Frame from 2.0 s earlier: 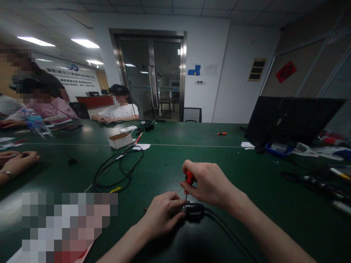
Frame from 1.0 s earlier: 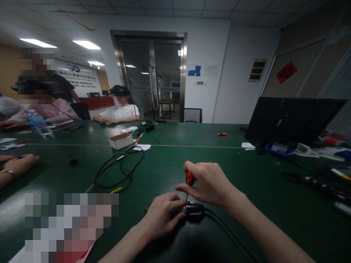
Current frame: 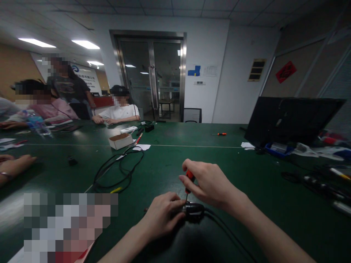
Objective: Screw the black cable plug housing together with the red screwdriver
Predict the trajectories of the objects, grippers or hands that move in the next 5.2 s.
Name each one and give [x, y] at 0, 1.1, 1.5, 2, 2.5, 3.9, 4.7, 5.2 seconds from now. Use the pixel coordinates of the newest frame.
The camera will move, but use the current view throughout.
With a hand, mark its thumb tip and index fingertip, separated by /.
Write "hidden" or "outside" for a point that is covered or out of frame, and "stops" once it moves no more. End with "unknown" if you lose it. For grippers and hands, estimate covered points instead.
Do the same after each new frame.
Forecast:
red-handled screwdriver: [189, 180] [188, 177] [188, 175] [186, 172] [190, 171] [186, 170] [186, 169] [189, 170]
right hand: [180, 179]/[185, 175] [187, 180]/[184, 168] [180, 174]/[180, 160] [184, 175]/[181, 162] [184, 170]/[186, 158] [184, 167]/[182, 158] [185, 166]/[183, 159] [185, 166]/[187, 159]

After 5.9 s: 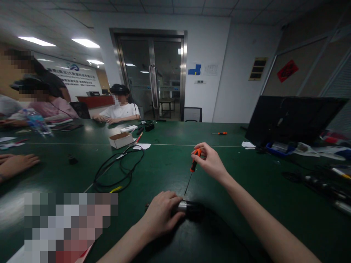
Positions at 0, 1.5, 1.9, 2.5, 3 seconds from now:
red-handled screwdriver: [195, 162] [254, 258] [248, 244] [239, 224] [233, 211]
black and silver cable plug housing: [186, 208] [222, 248] [261, 238] [312, 225] [328, 235]
left hand: [182, 215]/[183, 206] [178, 200]/[183, 196] [179, 205]/[187, 205] [178, 202]/[181, 210] [179, 203]/[182, 208]
right hand: [192, 156]/[194, 151] outside/[239, 262] unknown

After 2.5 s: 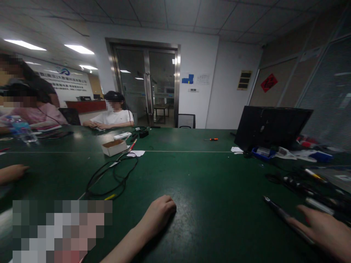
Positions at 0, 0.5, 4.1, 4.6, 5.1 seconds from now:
red-handled screwdriver: [227, 224] [222, 213] hidden hidden hidden
black and silver cable plug housing: [290, 221] [296, 226] hidden hidden hidden
left hand: [171, 208]/[174, 215] [172, 209]/[175, 213] [174, 220]/[177, 218] stops
right hand: [288, 213]/[294, 216] [192, 214]/[187, 213] unknown

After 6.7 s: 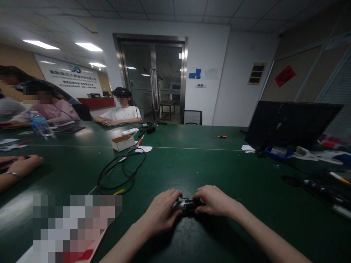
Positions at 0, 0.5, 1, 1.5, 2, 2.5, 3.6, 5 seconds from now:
red-handled screwdriver: [211, 194] [203, 184] [193, 172] [195, 179] [191, 182] [190, 183] [185, 192] [186, 191]
left hand: [178, 212]/[182, 202] [181, 209]/[183, 205] [182, 206]/[186, 203] [182, 207]/[186, 203] [183, 206]/[186, 207] [182, 205]/[186, 207] [182, 206]/[184, 208] [180, 212]/[185, 209]
right hand: [196, 214]/[194, 204] [193, 213]/[192, 204] [190, 178]/[184, 166] [190, 185]/[192, 178] [185, 190]/[186, 185] [185, 191]/[185, 185] [179, 196]/[180, 191] [182, 196]/[185, 191]

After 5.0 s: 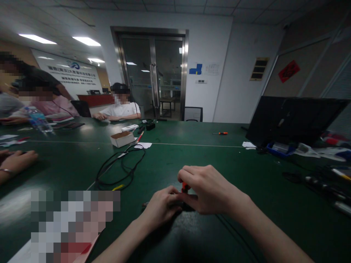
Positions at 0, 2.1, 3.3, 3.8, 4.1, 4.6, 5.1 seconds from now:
right hand: [180, 192]/[183, 187] [181, 192]/[185, 189] [185, 192]/[186, 188] [185, 191]/[187, 189] [187, 189]/[186, 187] [190, 191]/[186, 187] [185, 193]/[186, 188]

